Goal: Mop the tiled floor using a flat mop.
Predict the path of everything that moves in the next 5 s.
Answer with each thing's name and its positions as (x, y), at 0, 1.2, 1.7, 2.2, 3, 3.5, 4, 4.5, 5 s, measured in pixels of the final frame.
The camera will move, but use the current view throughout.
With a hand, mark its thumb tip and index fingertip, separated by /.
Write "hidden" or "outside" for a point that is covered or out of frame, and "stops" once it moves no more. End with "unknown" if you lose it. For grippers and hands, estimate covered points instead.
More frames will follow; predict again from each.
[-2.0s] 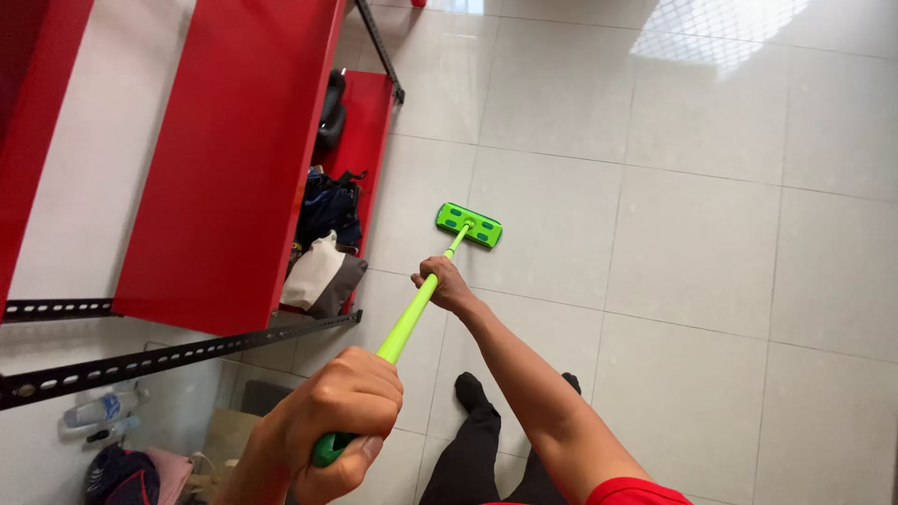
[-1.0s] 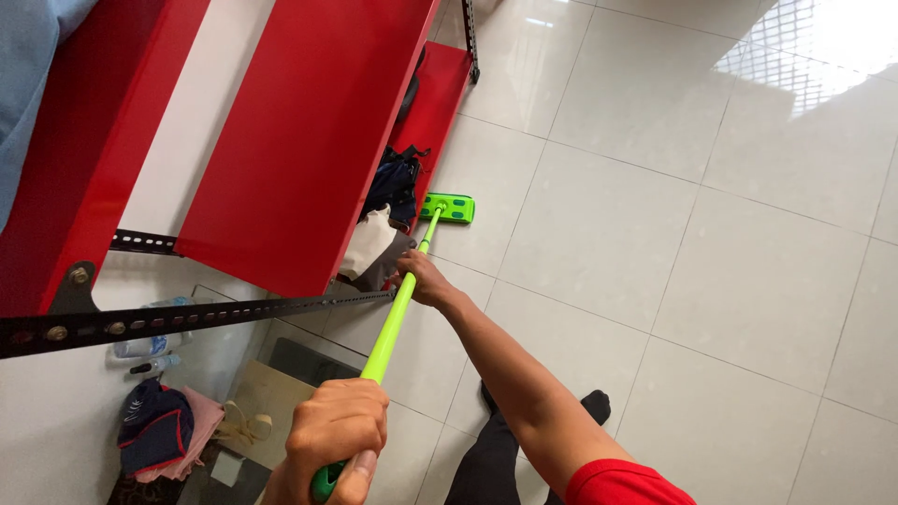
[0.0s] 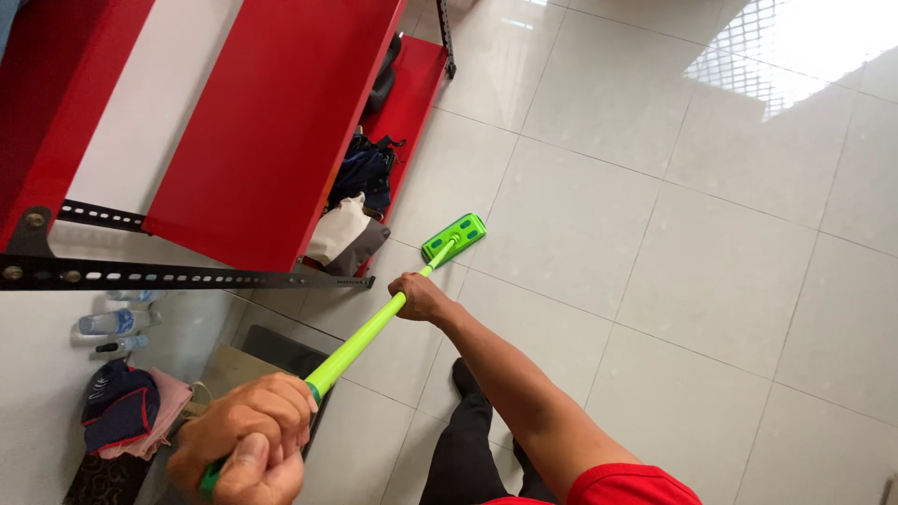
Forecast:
green flat mop: (394, 304) (563, 337) (645, 352) (715, 374) (735, 400) (647, 382) (537, 370) (425, 351) (355, 342)
left hand: (280, 436)/(273, 446) (457, 427)/(454, 436) (591, 419)/(579, 427) (712, 432)/(692, 439) outside/(730, 504) outside outside outside outside
right hand: (395, 306)/(403, 302) (538, 328)/(545, 331) (607, 339)/(613, 343) (665, 351)/(668, 357) (657, 370)/(678, 377) (590, 348)/(605, 358) (500, 332)/(515, 340) (413, 321)/(428, 325) (355, 318)/(371, 319)

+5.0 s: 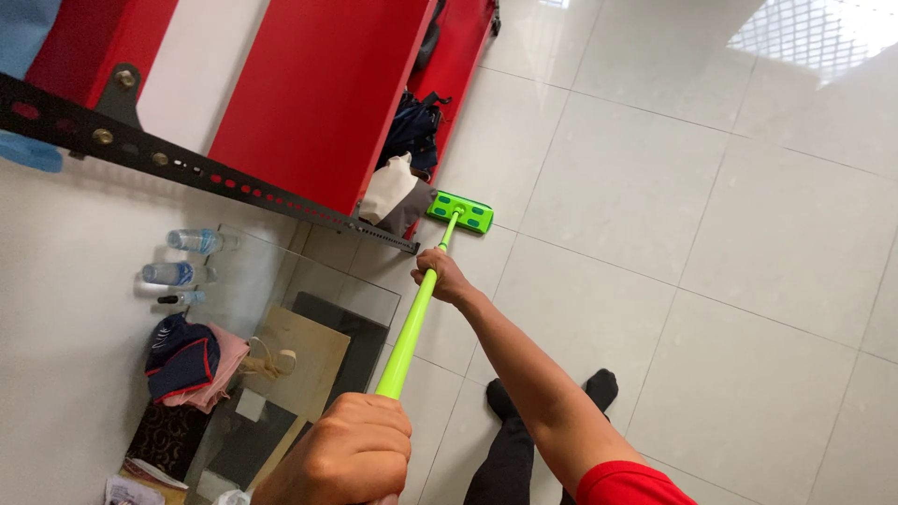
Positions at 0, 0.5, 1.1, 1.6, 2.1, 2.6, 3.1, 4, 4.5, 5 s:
green flat mop: (428, 282) (417, 295) (461, 342) (536, 373) (646, 392) (747, 418) (732, 439) (562, 407) (489, 387) (493, 403)
left hand: outside/(364, 476) (399, 497)/(371, 502) outside outside outside outside outside outside unknown
right hand: (412, 273)/(429, 275) (406, 292)/(418, 288) (443, 327)/(455, 324) (508, 347)/(522, 346) (594, 357)/(606, 359) (664, 364)/(682, 375) (647, 377)/(666, 386) (511, 367)/(531, 370) (461, 383)/(480, 382) (463, 387)/(459, 365)

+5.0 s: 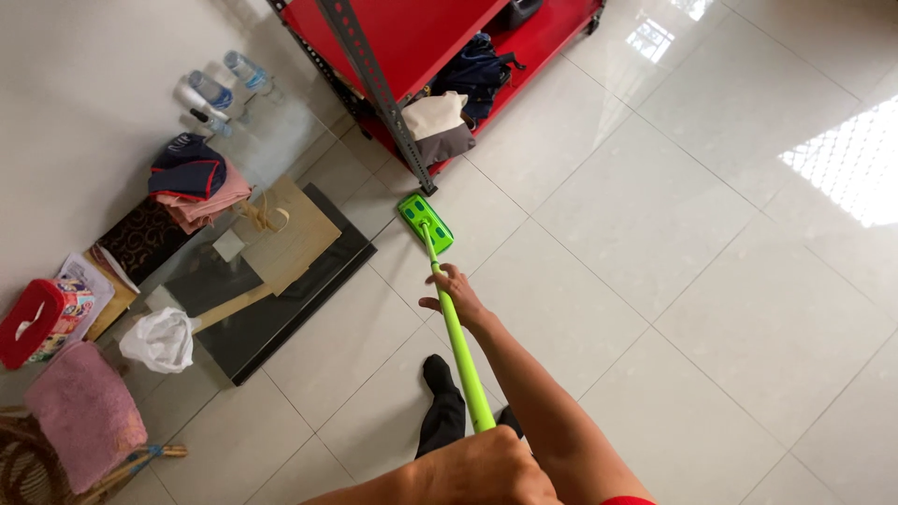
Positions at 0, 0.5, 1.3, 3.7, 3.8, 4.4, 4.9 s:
green flat mop: (446, 302) (449, 302) (436, 281) (438, 332) (439, 338) (434, 334) (473, 334)
left hand: outside (555, 487)/(532, 481) (546, 433)/(534, 436) outside outside (272, 393)/(263, 429) (273, 303)/(262, 334)
right hand: (422, 303)/(428, 282) (448, 276)/(443, 278) (421, 262)/(425, 248) (429, 308)/(436, 322) (433, 312)/(438, 323) (451, 306)/(447, 320) (458, 337)/(467, 329)

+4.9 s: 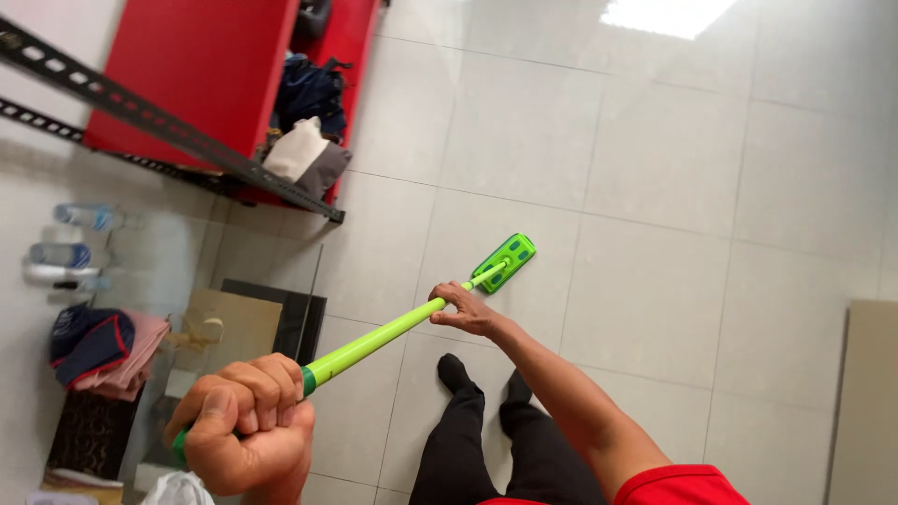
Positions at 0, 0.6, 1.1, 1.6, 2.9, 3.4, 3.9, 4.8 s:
green flat mop: (432, 307) (532, 317) (608, 345) (612, 358) (336, 373) (278, 390) (281, 414) (397, 438)
left hand: (231, 390)/(240, 421) (402, 386)/(394, 406) (553, 452)/(538, 443) outside/(558, 497) outside outside outside outside
right hand: (429, 320)/(434, 309) (507, 319)/(516, 313) (557, 329)/(574, 329) (557, 329)/(578, 336) (340, 338)/(360, 339) (292, 362)/(308, 354) (294, 394)/(309, 384) (403, 392)/(414, 392)

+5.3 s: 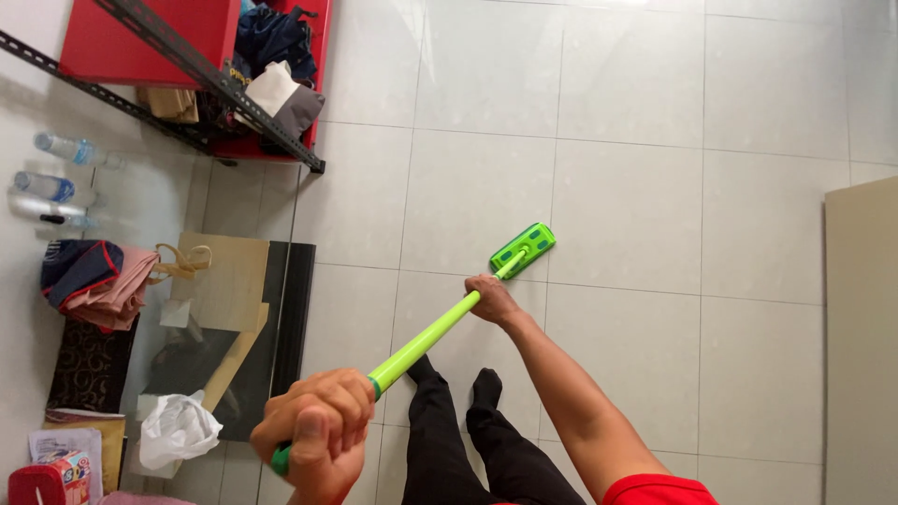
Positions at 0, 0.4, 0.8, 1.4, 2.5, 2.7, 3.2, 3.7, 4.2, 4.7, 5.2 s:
green flat mop: (470, 300) (523, 299) (561, 307) (559, 319) (337, 361) (303, 369) (257, 398) (273, 418) (335, 425) (430, 418) (508, 410)
left hand: (321, 406)/(324, 447) (431, 378)/(421, 410) (500, 387)/(472, 402) (505, 429)/(465, 415) outside outside outside outside outside outside outside
right hand: (464, 295)/(474, 296) (506, 290)/(516, 292) (535, 297)/(550, 297) (529, 310)/(545, 310) (347, 336)/(360, 339) (318, 343)/(330, 346) (280, 372)/(290, 370) (292, 396)/(308, 387) (353, 391)/(362, 389) (437, 380)/(442, 381) (497, 369)/(505, 373)

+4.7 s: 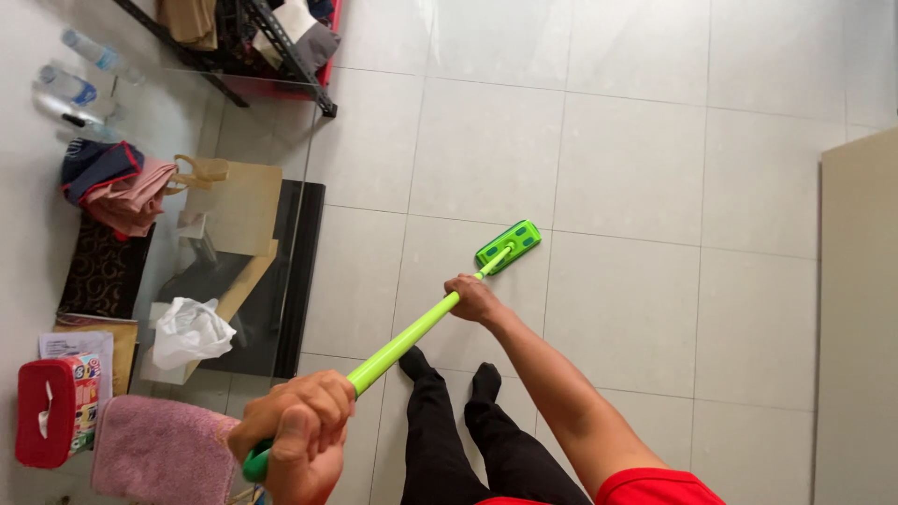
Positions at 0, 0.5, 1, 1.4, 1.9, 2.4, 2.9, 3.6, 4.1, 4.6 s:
green flat mop: (449, 302) (525, 298) (593, 304) (595, 318) (527, 334) (415, 345) (316, 354) (254, 380) (273, 408) (328, 419)
left hand: (298, 406)/(312, 440) (434, 369)/(428, 402) (564, 372)/(530, 377) (574, 416)/(531, 397) (505, 488)/(447, 492) outside outside outside outside outside
right hand: (449, 299)/(453, 300) (507, 293)/(514, 296) (562, 295)/(571, 301) (559, 304)/(569, 310) (496, 313)/(507, 319) (409, 320)/(423, 326) (331, 332)/(342, 333) (276, 364)/(289, 358) (304, 385)/(309, 381) (351, 388)/(358, 384)

